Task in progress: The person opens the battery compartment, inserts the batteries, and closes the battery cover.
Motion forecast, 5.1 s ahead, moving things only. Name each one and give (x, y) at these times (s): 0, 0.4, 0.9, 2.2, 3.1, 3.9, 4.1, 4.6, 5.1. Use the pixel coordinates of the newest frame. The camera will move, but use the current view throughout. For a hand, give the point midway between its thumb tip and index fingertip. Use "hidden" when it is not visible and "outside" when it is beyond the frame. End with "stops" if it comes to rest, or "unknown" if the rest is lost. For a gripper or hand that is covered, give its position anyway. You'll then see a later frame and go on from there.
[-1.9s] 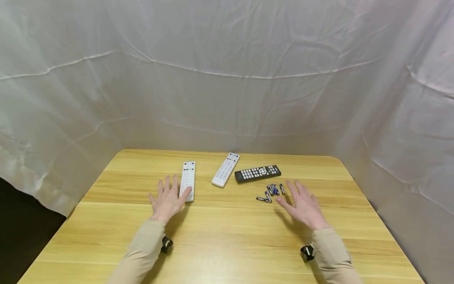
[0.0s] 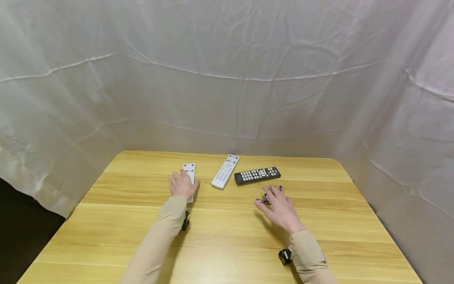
white remote control: (190, 180) (191, 180) (191, 180) (197, 186) (213, 198) (225, 205) stops
white battery cover: hidden hidden hidden hidden (219, 216) (232, 220) stops
left hand: (192, 175) (191, 175) (190, 175) (194, 175) (212, 183) (223, 190) (223, 191) stops

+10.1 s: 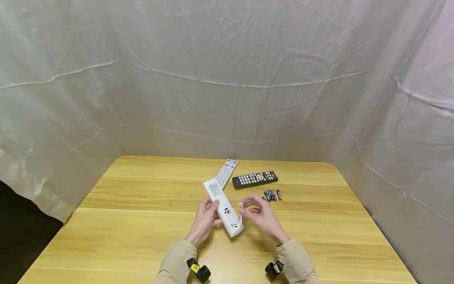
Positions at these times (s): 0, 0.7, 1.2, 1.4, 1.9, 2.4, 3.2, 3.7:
white battery cover: (241, 215) (255, 216) (266, 216) (272, 216) (279, 219) (279, 220) (281, 226) hidden
right hand: (242, 207) (253, 210) (263, 210) (268, 210) (276, 214) (277, 215) (268, 206) (260, 205)

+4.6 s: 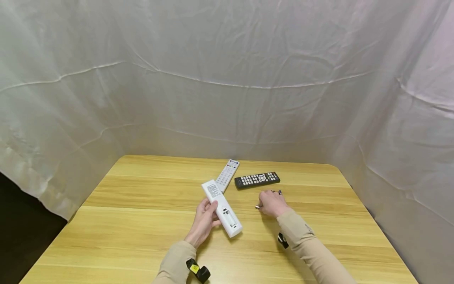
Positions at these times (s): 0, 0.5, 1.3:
blue and silver battery: (260, 206) (259, 205) (259, 195)
right hand: (263, 209) (265, 207) (256, 196)

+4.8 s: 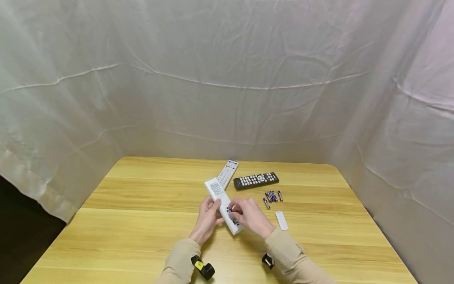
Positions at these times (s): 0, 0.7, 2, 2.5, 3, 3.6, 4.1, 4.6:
right hand: (230, 213) (231, 214) (232, 217) (234, 218) (234, 220) (233, 218) (235, 213) (259, 202)

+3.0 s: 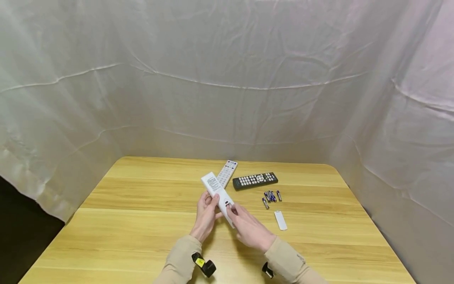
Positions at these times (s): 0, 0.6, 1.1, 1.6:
right hand: (233, 220) (233, 218) (234, 213) (259, 202)

